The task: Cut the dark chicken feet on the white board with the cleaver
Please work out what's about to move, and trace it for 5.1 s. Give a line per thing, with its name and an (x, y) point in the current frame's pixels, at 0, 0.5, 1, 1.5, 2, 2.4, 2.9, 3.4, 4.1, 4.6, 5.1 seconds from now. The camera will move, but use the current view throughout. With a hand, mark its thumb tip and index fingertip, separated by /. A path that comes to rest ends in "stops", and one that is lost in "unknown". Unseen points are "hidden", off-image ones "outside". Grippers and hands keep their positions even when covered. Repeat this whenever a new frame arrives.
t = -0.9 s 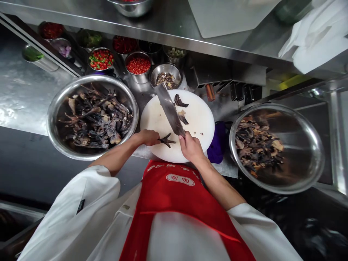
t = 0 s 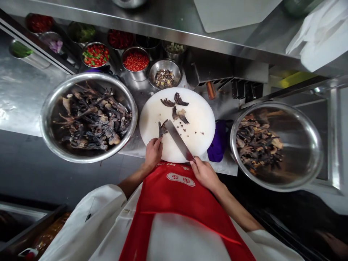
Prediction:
steel cleaver: (180, 141) (184, 143) (185, 145) (186, 144) (185, 135) (171, 128) (172, 122) (179, 60) (188, 66) (164, 67) (158, 121)
dark chicken foot: (162, 130) (165, 132) (165, 131) (158, 128) (165, 138) (166, 151) (160, 129) (160, 126) (160, 126) (161, 125) (174, 132)
left hand: (161, 144)/(162, 137) (162, 147)/(163, 143) (164, 147)/(163, 143) (154, 139)/(152, 139) (150, 133)/(150, 139) (158, 148)/(157, 148) (157, 142)/(156, 136) (157, 142)/(156, 138) (158, 144)/(158, 141) (159, 143)/(158, 140) (159, 143)/(159, 135)
right hand: (192, 161)/(191, 161) (195, 167)/(193, 168) (195, 167)/(194, 168) (194, 163)/(194, 165) (191, 160)/(191, 162) (177, 155)/(177, 152) (176, 151)/(175, 148) (170, 131)/(171, 126) (166, 132)/(167, 131) (168, 128)/(170, 125) (169, 140)/(169, 140)

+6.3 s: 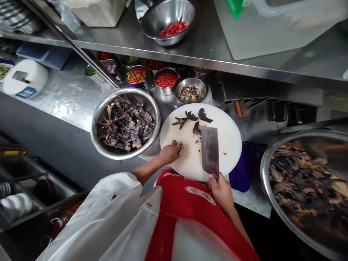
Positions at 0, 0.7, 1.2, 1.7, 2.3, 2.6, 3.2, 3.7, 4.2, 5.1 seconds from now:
steel cleaver: (210, 152) (192, 157) (190, 155) (203, 152) (195, 148) (192, 152) (181, 146) (198, 145) (200, 163) (192, 153)
dark chicken foot: hidden hidden (137, 111) (183, 159) (182, 159) (182, 160) (183, 163) (182, 155) (174, 153) (179, 158)
dark chicken leg piece: (179, 149) (174, 128) stops
left hand: (181, 153)/(182, 145) (144, 118)/(147, 116) (140, 119)/(142, 123) (178, 164)/(177, 169) (178, 163)/(172, 165) (176, 165)/(173, 165) (174, 163)/(174, 162) (174, 161)/(177, 161) (176, 161)/(174, 166) (181, 170)/(180, 170)
right hand: (210, 175)/(209, 176) (200, 178)/(197, 171) (196, 178)/(194, 171) (209, 177)/(207, 175) (206, 178)/(205, 174) (205, 173)/(205, 176) (194, 164)/(195, 166) (207, 169)/(205, 171) (212, 188)/(210, 188) (204, 174)/(202, 175)

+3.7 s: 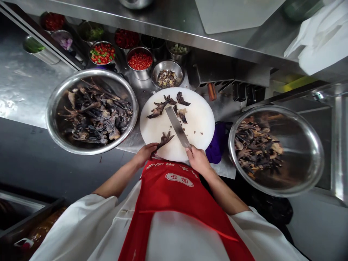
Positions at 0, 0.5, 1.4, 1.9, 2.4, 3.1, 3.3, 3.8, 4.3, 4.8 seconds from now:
steel cleaver: (178, 128) (181, 145) (174, 137) (184, 133) (158, 130) (167, 129) (163, 137) (163, 138) (176, 127) (180, 124)
dark chicken foot: (164, 140) (156, 140) (162, 144) (166, 152) (159, 152) (163, 155) (162, 157) (163, 158) (164, 154) (165, 131)
left hand: (156, 147)/(159, 146) (158, 147)/(157, 152) (164, 154)/(163, 155) (156, 148)/(154, 149) (155, 150)/(149, 154) (160, 155)/(155, 158) (160, 154)/(155, 158) (160, 155)/(156, 158) (154, 158)/(155, 156) (157, 150)/(159, 143)
right hand: (187, 149)/(186, 151) (192, 165)/(191, 166) (185, 155)/(183, 155) (192, 153)/(191, 147) (170, 148)/(171, 146) (175, 153)/(178, 152) (175, 156)/(176, 155) (177, 156)/(178, 155) (185, 148)/(186, 146) (188, 147)/(189, 147)

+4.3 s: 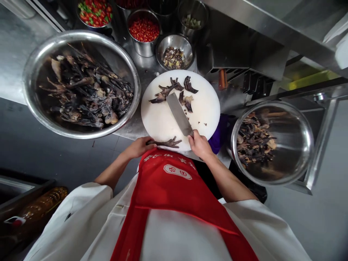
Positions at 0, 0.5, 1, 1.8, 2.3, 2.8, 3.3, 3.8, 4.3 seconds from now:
steel cleaver: (180, 115) (186, 112) (169, 111) (165, 119) (162, 117) (190, 141) (205, 135) (210, 126) (217, 119)
dark chicken foot: (170, 143) (172, 118) (167, 128) (176, 116) (176, 116) (176, 116) (184, 105) (203, 127) hidden
left hand: (156, 146)/(156, 145) (159, 138)/(161, 131) (167, 140)/(166, 135) (171, 145)/(172, 142) (174, 144)/(175, 140) (164, 124)/(162, 116) (173, 112)/(169, 105) (187, 106)/(187, 100) (199, 96)/(194, 80)
right hand: (188, 137)/(189, 136) (193, 137)/(193, 136) (178, 137)/(177, 136) (177, 140)/(177, 137) (178, 144)/(176, 137) (201, 159)/(200, 159) (208, 153)/(207, 152) (209, 146)/(207, 144) (213, 136)/(213, 137)

